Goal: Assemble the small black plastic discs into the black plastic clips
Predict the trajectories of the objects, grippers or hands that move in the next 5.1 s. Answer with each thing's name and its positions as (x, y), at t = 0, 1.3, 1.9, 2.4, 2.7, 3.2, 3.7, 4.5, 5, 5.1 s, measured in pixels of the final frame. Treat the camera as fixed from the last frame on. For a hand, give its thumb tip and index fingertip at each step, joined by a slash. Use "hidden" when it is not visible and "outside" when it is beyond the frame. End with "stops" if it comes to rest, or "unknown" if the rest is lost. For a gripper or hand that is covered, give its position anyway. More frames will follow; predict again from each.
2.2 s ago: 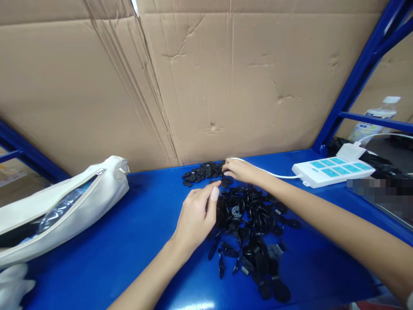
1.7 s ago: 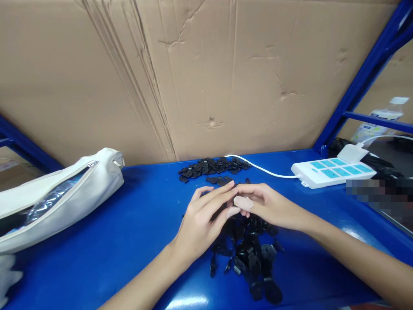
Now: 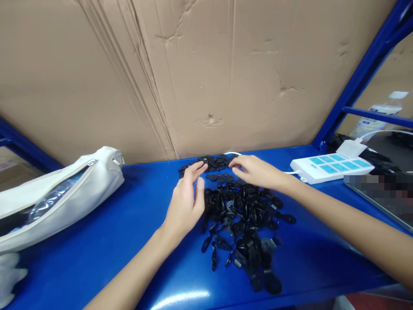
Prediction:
small black plastic clip: hidden (236, 209) (231, 199) (228, 192) hidden hidden hidden hidden hidden hidden
small black plastic clip: hidden hidden hidden hidden hidden (228, 169) (232, 206) (238, 213) stops
left hand: (204, 180)/(205, 164) (238, 218)/(244, 188) (238, 220)/(240, 192) (219, 204)/(226, 175) (202, 184)/(208, 171) (213, 190)/(214, 173) (233, 215)/(242, 186) (238, 222)/(248, 193) (239, 225)/(250, 195) (239, 225)/(251, 196)
right hand: (233, 172)/(229, 171) (242, 219)/(233, 207) (235, 218)/(237, 214) (230, 194)/(233, 192) (220, 174)/(223, 173) (223, 178)/(225, 176) (234, 208)/(224, 206) (239, 211)/(230, 215) (242, 213)/(235, 217) (240, 214)/(237, 219)

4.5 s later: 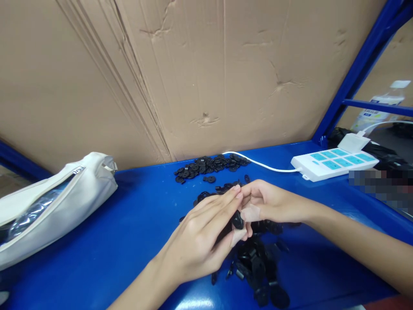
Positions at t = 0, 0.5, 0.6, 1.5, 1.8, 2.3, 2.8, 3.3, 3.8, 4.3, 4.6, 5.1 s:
small black plastic clip: hidden hidden hidden hidden hidden hidden hidden hidden (209, 185) (233, 216) (239, 217) hidden
left hand: (238, 230)/(248, 198) (238, 234)/(250, 200) (239, 234)/(251, 201) (239, 229)/(246, 196) (236, 229)/(243, 193) (231, 230)/(248, 199) (224, 221)/(232, 182) (195, 184)/(188, 157) (216, 203)/(209, 172) (237, 228)/(241, 195) (238, 229)/(245, 198) (236, 230)/(243, 203)
right hand: (238, 220)/(229, 223) (241, 222)/(234, 225) (239, 223)/(237, 228) (238, 217)/(233, 228) (238, 218)/(236, 221) (229, 217)/(219, 217) (231, 217)/(225, 222) (210, 181)/(212, 179) (207, 189)/(207, 189) (237, 230)/(232, 217) (243, 225)/(237, 220) (246, 227)/(247, 229)

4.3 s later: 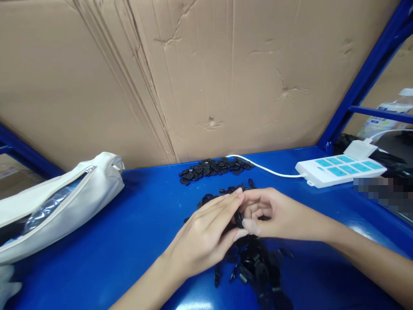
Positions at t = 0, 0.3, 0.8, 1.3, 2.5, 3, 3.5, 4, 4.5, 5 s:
small black plastic clip: hidden hidden hidden hidden (250, 172) (234, 206) (241, 239) (249, 236) hidden hidden
left hand: (242, 230)/(247, 198) (243, 231)/(250, 202) (241, 232)/(249, 206) (221, 207)/(228, 178) (217, 201)/(226, 195) (237, 216)/(233, 201) (243, 242)/(234, 235) (252, 242)/(231, 238) (217, 195)/(215, 191) (215, 196)/(216, 193)
right hand: (242, 232)/(237, 220) (248, 228)/(242, 223) (250, 230)/(252, 232) (245, 186)/(239, 187) (246, 174)/(244, 170) (238, 214)/(233, 202) (240, 254)/(241, 234) (249, 247)/(244, 234) (254, 164)/(255, 168) (239, 167)/(238, 163)

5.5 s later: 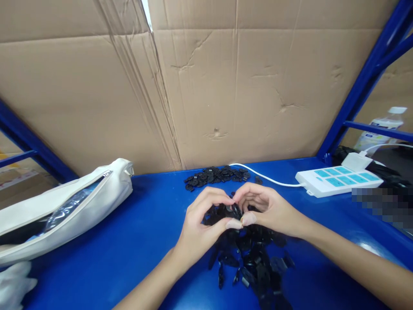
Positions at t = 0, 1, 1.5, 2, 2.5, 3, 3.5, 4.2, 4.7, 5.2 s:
small black plastic clip: (236, 211) (240, 229) (241, 221) (239, 225) hidden hidden hidden hidden hidden hidden
small black plastic clip: (259, 180) (259, 180) (259, 180) (259, 180) (259, 180) (264, 183) (265, 187) (246, 208) (250, 216) hidden
left hand: (239, 220)/(234, 206) (251, 237)/(240, 235) (238, 225)/(238, 223) (234, 222)/(235, 226) (228, 212)/(235, 217) (224, 209)/(238, 216) (219, 208)/(237, 209) (242, 224)/(248, 200) (247, 231)/(254, 206) (237, 226)/(254, 202)
right hand: (239, 223)/(235, 204) (236, 230)/(234, 224) (237, 234)/(226, 220) (235, 237)/(229, 220) (256, 177)/(250, 176) (263, 185)/(259, 184) (264, 192)/(262, 189) (246, 226)/(238, 208) (249, 230)/(246, 217) (248, 222)/(245, 220)

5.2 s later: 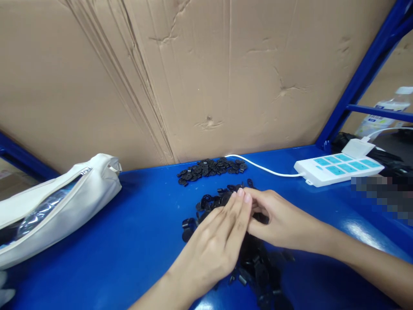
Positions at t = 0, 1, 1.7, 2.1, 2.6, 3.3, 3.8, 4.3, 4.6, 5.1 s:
small black plastic clip: hidden hidden (239, 202) (234, 214) (236, 219) (245, 225) hidden hidden hidden hidden
small black plastic clip: hidden hidden hidden (260, 174) (260, 174) (260, 174) (260, 174) (272, 182) (258, 193) hidden
left hand: (231, 226)/(250, 199) (216, 202)/(227, 179) (239, 220)/(236, 186) (237, 226)/(242, 199) (244, 236)/(243, 209) (253, 246)/(250, 216) (231, 213)/(230, 191) (227, 209)/(234, 198) (237, 218)/(236, 189) (242, 230)/(254, 204)
right hand: (244, 220)/(241, 219) (254, 173)/(241, 170) (235, 198)/(234, 197) (232, 216)/(236, 230) (235, 225)/(239, 240) (249, 235)/(249, 251) (259, 174)/(259, 174) (262, 187)/(268, 187) (255, 198)/(246, 192) (253, 231)/(250, 225)

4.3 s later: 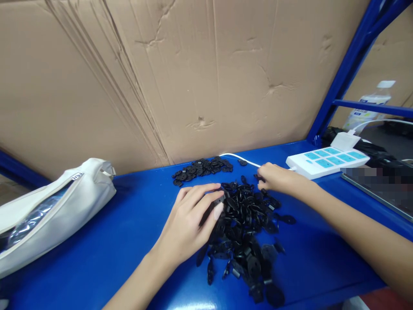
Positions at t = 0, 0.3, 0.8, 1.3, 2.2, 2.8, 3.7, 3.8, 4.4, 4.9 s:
small black plastic clip: (259, 178) (234, 188) hidden hidden hidden hidden hidden hidden hidden hidden
small black plastic clip: (242, 162) (242, 162) (242, 162) (241, 165) (240, 169) (222, 207) hidden hidden hidden hidden
small black plastic clip: hidden hidden hidden hidden hidden hidden (228, 166) (228, 165) (229, 180) (230, 207)
left hand: (219, 207)/(224, 195) (227, 215)/(225, 187) (232, 226)/(241, 200) (224, 213)/(228, 188) (219, 209)/(222, 186) (225, 215)/(226, 189) (209, 202)/(213, 182) (209, 203)/(215, 184) (231, 221)/(235, 202) (231, 219)/(233, 201)
right hand: (255, 183)/(261, 184) (245, 195)/(237, 190) (243, 226)/(239, 220) (240, 179)/(235, 175) (239, 176)/(237, 169) (228, 215)/(219, 206) (225, 170)/(223, 164) (221, 168)/(220, 163) (226, 205)/(220, 191) (235, 216)/(220, 188)

